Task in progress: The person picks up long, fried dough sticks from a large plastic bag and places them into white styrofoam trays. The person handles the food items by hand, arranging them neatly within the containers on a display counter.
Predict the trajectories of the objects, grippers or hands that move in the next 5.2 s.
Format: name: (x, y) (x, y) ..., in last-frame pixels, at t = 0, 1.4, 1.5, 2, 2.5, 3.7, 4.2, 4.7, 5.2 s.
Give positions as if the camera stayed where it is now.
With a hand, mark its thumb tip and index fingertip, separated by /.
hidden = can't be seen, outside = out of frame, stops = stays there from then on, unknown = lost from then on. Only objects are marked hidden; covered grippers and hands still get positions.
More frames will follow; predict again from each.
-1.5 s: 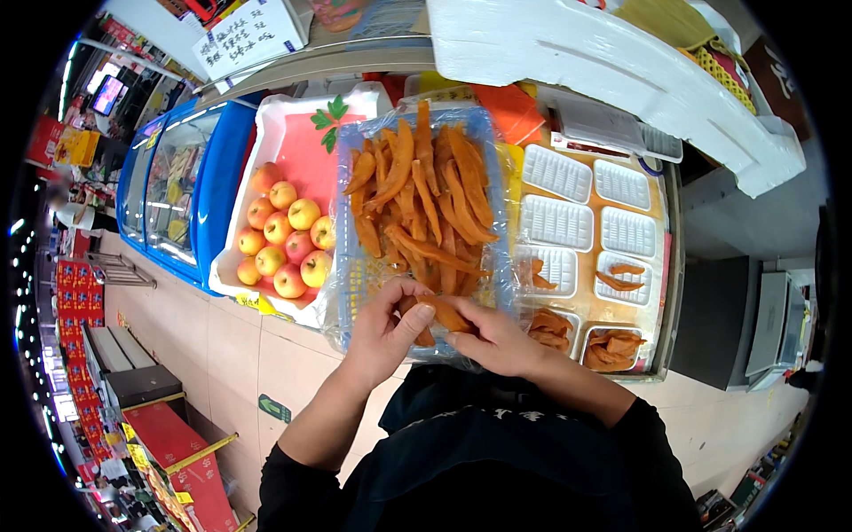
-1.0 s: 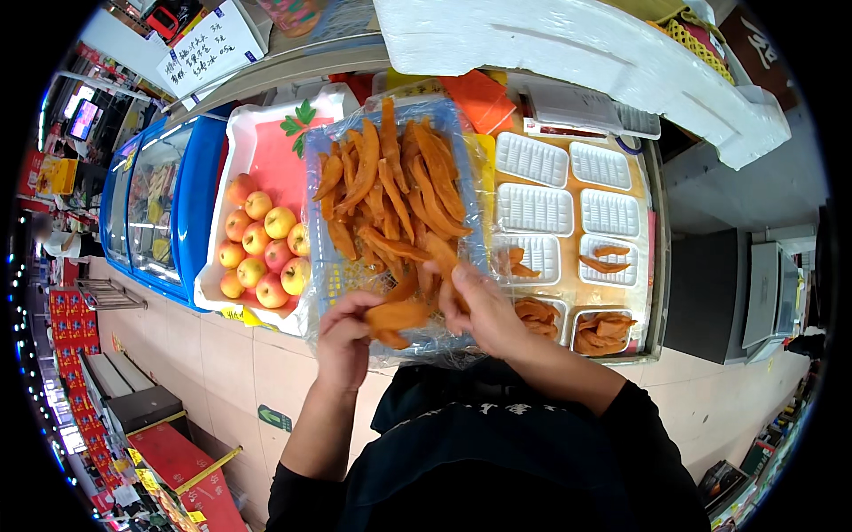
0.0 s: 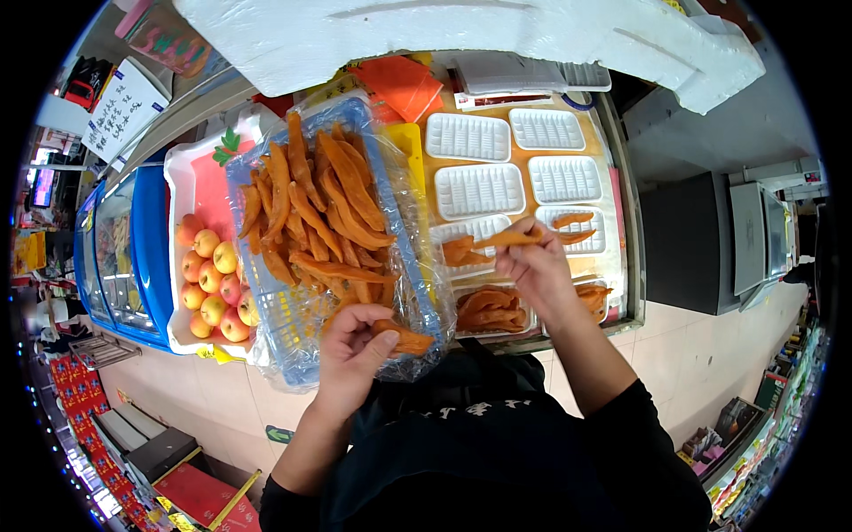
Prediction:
short orange dough stick: (509, 239) (487, 224) stops
short orange dough stick: (403, 338) (413, 321) (423, 320) (493, 241) (489, 238) (470, 249) stops
long curved orange dough stick: (280, 194) (280, 194) (280, 194) (280, 194) (280, 194) (280, 194) (280, 194) (280, 194) (265, 166)
long tapered orange dough stick: (339, 270) (339, 270) (339, 270) (339, 270) (339, 270) (368, 323) (341, 325) stops
left hand: (392, 334)/(387, 310) (394, 328)/(387, 304) (406, 335)/(394, 316) (400, 332)/(398, 318) (359, 329)/(361, 320) (340, 318)/(344, 292) (317, 276)/(312, 268) (313, 307)/(307, 281) (265, 206)/(246, 163)
right hand: (513, 246)/(513, 230) (496, 238)/(500, 225) (476, 278)/(472, 256) (503, 243)/(502, 235) (500, 236)/(491, 220) (475, 234)/(465, 223) (402, 331)/(386, 323) (390, 327)/(369, 300) (382, 323)/(374, 311)

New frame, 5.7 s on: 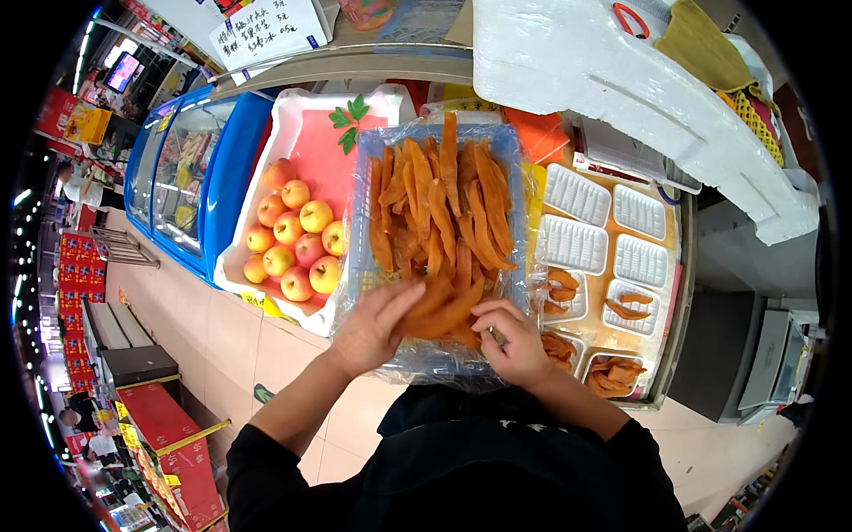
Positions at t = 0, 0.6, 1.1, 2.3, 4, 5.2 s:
curved orange dough stick: hidden hidden hidden hidden (482, 325) (563, 237)
left hand: (392, 323)/(418, 284) (462, 193)/(412, 154) (432, 197)/(396, 155) (385, 281)/(390, 257) (448, 338)/(433, 306) (431, 331)/(431, 315)
right hand: (482, 331)/(479, 324) (477, 331)/(476, 327) (478, 331)/(475, 326) (469, 295)/(457, 249) (509, 327)/(511, 305) (589, 254)/(593, 239)

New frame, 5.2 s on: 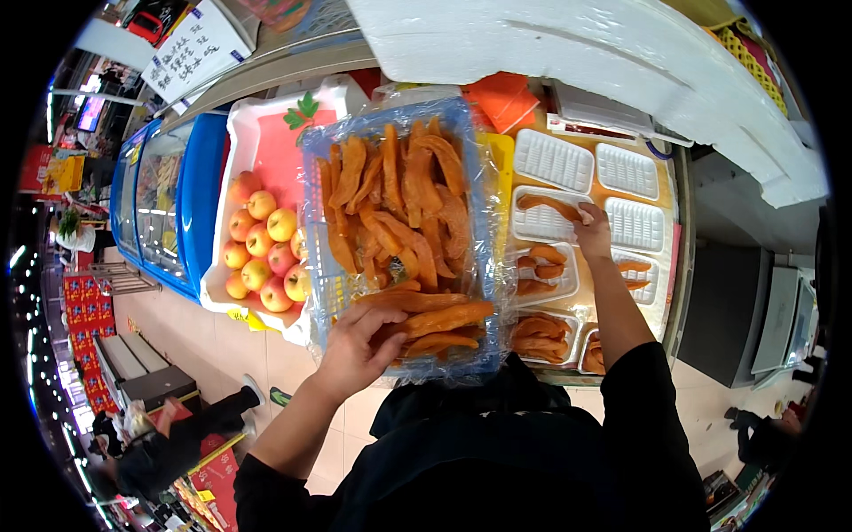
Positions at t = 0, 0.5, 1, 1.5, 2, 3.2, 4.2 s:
thick orange dough stick: hidden hidden hidden hidden hidden (469, 297) (601, 273)
bunch of orange dough sticks: hidden hidden hidden hidden (355, 226) (438, 290) (445, 296)
left hand: (399, 334)/(397, 317) (402, 314)/(397, 297) (408, 240)/(364, 228) (411, 246)/(364, 225) (349, 210)/(360, 207) (440, 309)/(440, 272) (431, 307)/(444, 277)
right hand: (578, 221)/(581, 204) (501, 271)/(494, 256) (438, 320)/(434, 313) (437, 320)/(432, 314) (436, 318)/(434, 315) (475, 304)/(488, 261) (636, 268)/(634, 262)

